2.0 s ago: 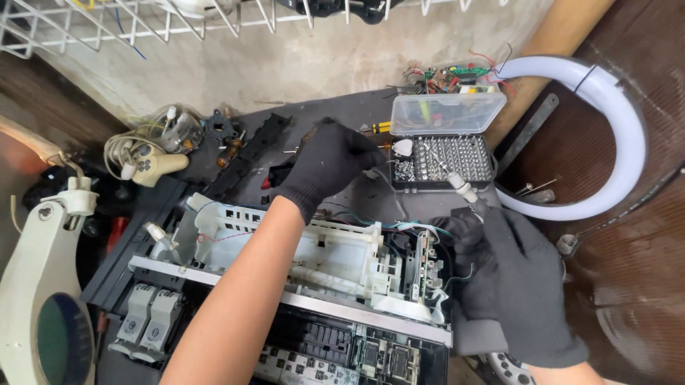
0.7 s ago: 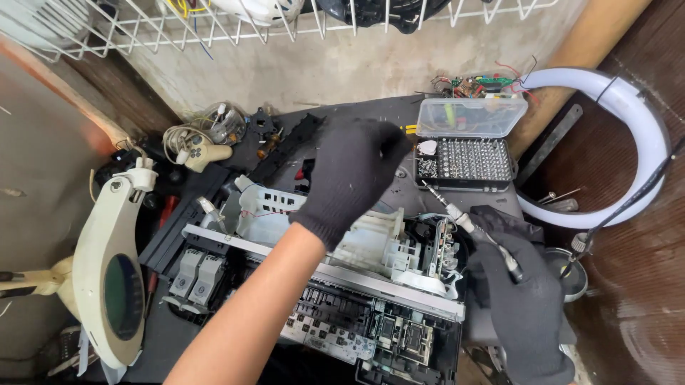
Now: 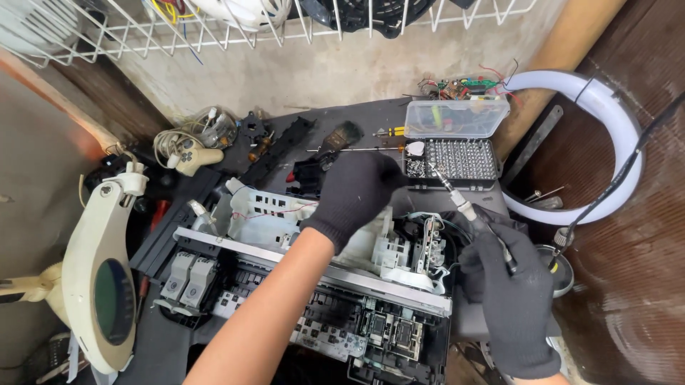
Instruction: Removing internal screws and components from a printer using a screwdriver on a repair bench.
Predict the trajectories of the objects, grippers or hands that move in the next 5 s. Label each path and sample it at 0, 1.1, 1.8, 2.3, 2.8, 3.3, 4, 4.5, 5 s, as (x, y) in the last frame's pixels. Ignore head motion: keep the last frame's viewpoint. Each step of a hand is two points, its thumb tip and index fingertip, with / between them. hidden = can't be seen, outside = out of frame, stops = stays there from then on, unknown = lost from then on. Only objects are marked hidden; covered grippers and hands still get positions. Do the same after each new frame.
silver precision screwdriver: (470, 214) (446, 214) (442, 216) (438, 213) (436, 213) (436, 214) (441, 212) (440, 213) (449, 206)
left hand: (402, 179)/(400, 183) (361, 169)/(382, 159) (360, 161)/(361, 134) (364, 138)/(354, 152) (377, 153)/(371, 172) (386, 143)/(370, 173) (398, 170)/(392, 181) (399, 181)/(396, 184) (377, 138)/(398, 153)
right hand: (482, 235)/(478, 228) (462, 231)/(462, 219) (460, 230)/(448, 224) (455, 226)/(444, 222) (451, 225)/(447, 221) (457, 229)/(452, 217) (458, 226)/(450, 222) (457, 225)/(449, 222) (467, 224)/(456, 244)

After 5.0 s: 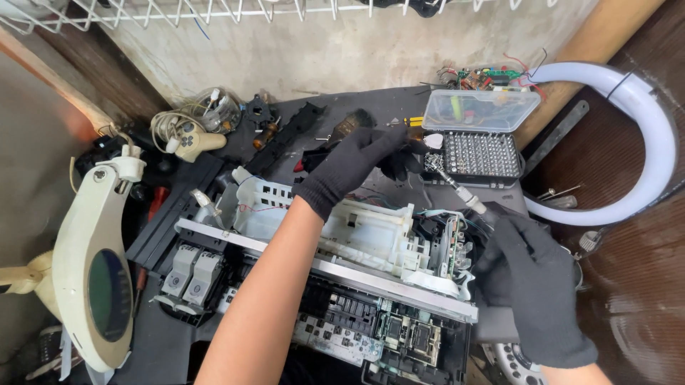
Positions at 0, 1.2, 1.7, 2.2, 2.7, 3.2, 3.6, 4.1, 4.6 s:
silver precision screwdriver: (477, 206) (469, 166) (442, 148) (470, 154) (479, 167) (470, 165) (478, 168) (480, 171) (466, 169)
left hand: (404, 130)/(423, 147) (379, 151)/(440, 170) (377, 133)/(433, 159) (417, 153)/(434, 162) (440, 193)/(441, 176) (435, 185)/(439, 174) (418, 180)/(422, 168) (410, 187)/(406, 179) (389, 186)/(384, 185)
right hand: (497, 227)/(483, 247) (470, 237)/(461, 182) (445, 150)/(444, 147) (472, 192)/(463, 168) (473, 207)/(483, 193) (469, 187)/(476, 181) (484, 179)/(484, 179) (496, 176)/(491, 180) (481, 170)/(476, 176)

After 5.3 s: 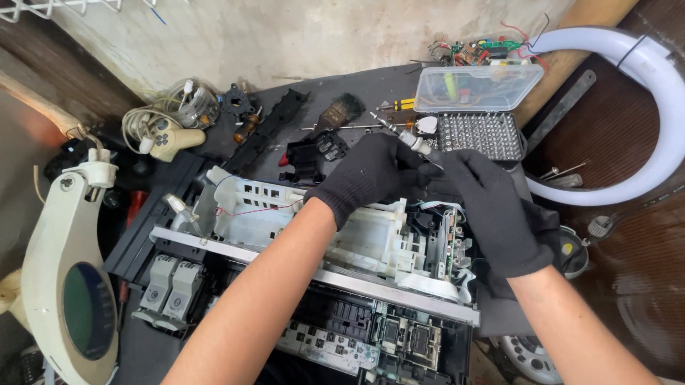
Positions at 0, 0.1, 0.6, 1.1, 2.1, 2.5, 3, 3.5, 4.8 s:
silver precision screwdriver: (425, 149) (428, 148) (460, 144) (461, 151) (462, 157) (453, 157) stops
left hand: (430, 189)/(425, 176) (423, 181)/(419, 170) (409, 165)/(408, 164) (402, 175)/(396, 168) (389, 150)/(394, 140) (415, 148)/(408, 165) (398, 154)/(398, 142) (396, 152)/(395, 123) (382, 134)/(374, 156)
right hand: (439, 150)/(432, 154) (441, 147)/(438, 153) (482, 153)/(469, 156) (476, 184)/(465, 159) (461, 234)/(465, 162) (470, 197)/(457, 164) (453, 160)/(447, 160) (467, 159)/(460, 163) (466, 167)/(461, 161)

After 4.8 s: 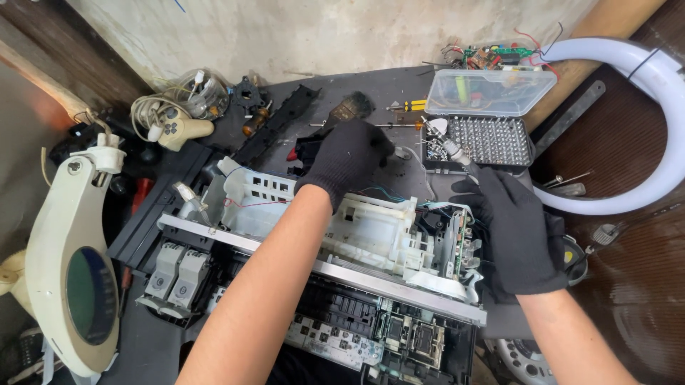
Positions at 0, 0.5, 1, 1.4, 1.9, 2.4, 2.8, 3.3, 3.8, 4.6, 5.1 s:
silver precision screwdriver: (463, 160) (465, 162) (463, 163) (458, 168) (449, 167) (460, 172) (464, 170) (470, 168) (465, 168) (459, 280) outside
left hand: (393, 136)/(384, 157) (393, 135)/(389, 146) (393, 152)/(401, 127) (390, 127)/(386, 132) (387, 120)/(383, 122) (389, 94)/(374, 132) (416, 119)/(421, 132) (418, 118)/(412, 135) (418, 118)/(417, 136) (389, 262)/(392, 235) (390, 373)/(393, 358)
right hand: (477, 172)/(471, 166) (485, 185)/(482, 164) (474, 169)/(469, 168) (464, 170)/(459, 170) (463, 170)/(457, 174) (488, 265)/(465, 178) (488, 255)/(473, 182) (489, 221)/(473, 183) (490, 182)/(483, 216) (470, 351)/(447, 321) outside

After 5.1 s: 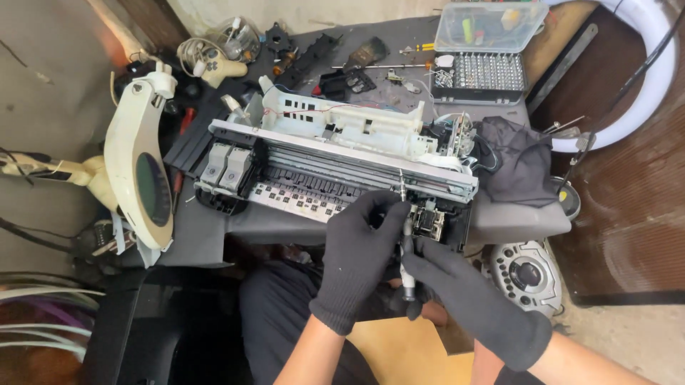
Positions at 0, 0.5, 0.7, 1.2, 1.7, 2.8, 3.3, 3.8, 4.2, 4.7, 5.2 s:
silver precision screwdriver: (407, 242) (395, 244) (397, 234) (396, 233) (393, 229) (391, 229) (393, 226) (389, 226) (387, 223) (394, 218) (386, 224)
left hand: (401, 205)/(402, 205) (365, 174)/(365, 151) (369, 165)/(367, 146) (372, 169)/(368, 149) (373, 169)/(370, 151) (373, 169)/(370, 151) (373, 168)/(370, 151) (372, 169)/(369, 151) (372, 169)/(369, 147) (370, 194)/(372, 185) (372, 192)/(375, 173)
right hand: (402, 257)/(402, 268) (387, 251)/(372, 273) (392, 240)/(372, 264) (391, 239)/(367, 267) (389, 234)/(369, 265) (385, 238)/(362, 250) (386, 237)/(371, 253) (389, 243)/(371, 251) (390, 240)/(376, 242) (407, 264)/(388, 235) (383, 241)/(380, 258)

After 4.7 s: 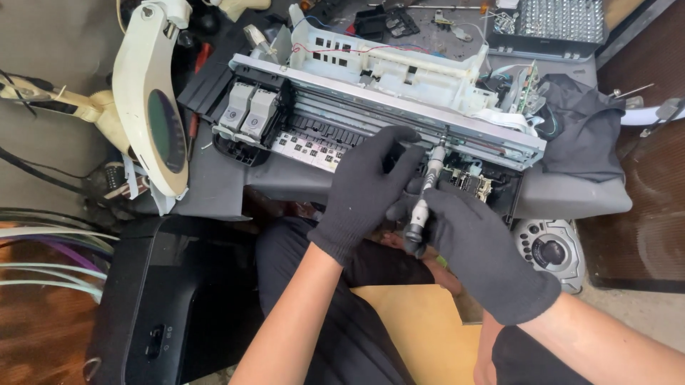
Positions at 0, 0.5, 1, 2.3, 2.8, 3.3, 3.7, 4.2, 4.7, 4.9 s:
silver precision screwdriver: (430, 182) (426, 187) (425, 191) (426, 196) (414, 207) (417, 208) (420, 211) (430, 208) (506, 183) (539, 176)
left hand: (417, 150)/(417, 140) (419, 148)/(421, 127) (420, 146)/(422, 129) (421, 143)/(427, 131) (418, 132)/(418, 156) (424, 137)/(424, 154) (425, 139)/(422, 159) (426, 141)/(429, 154) (405, 208)/(405, 154) (406, 197)/(411, 168)
right hand: (440, 233)/(422, 200) (420, 205)/(414, 224) (418, 203)/(428, 230) (427, 218)/(415, 207) (410, 220)/(393, 239) (413, 224)/(405, 245) (414, 225)/(415, 246) (425, 224)/(424, 243) (491, 219)/(521, 233) (523, 208)/(545, 217)

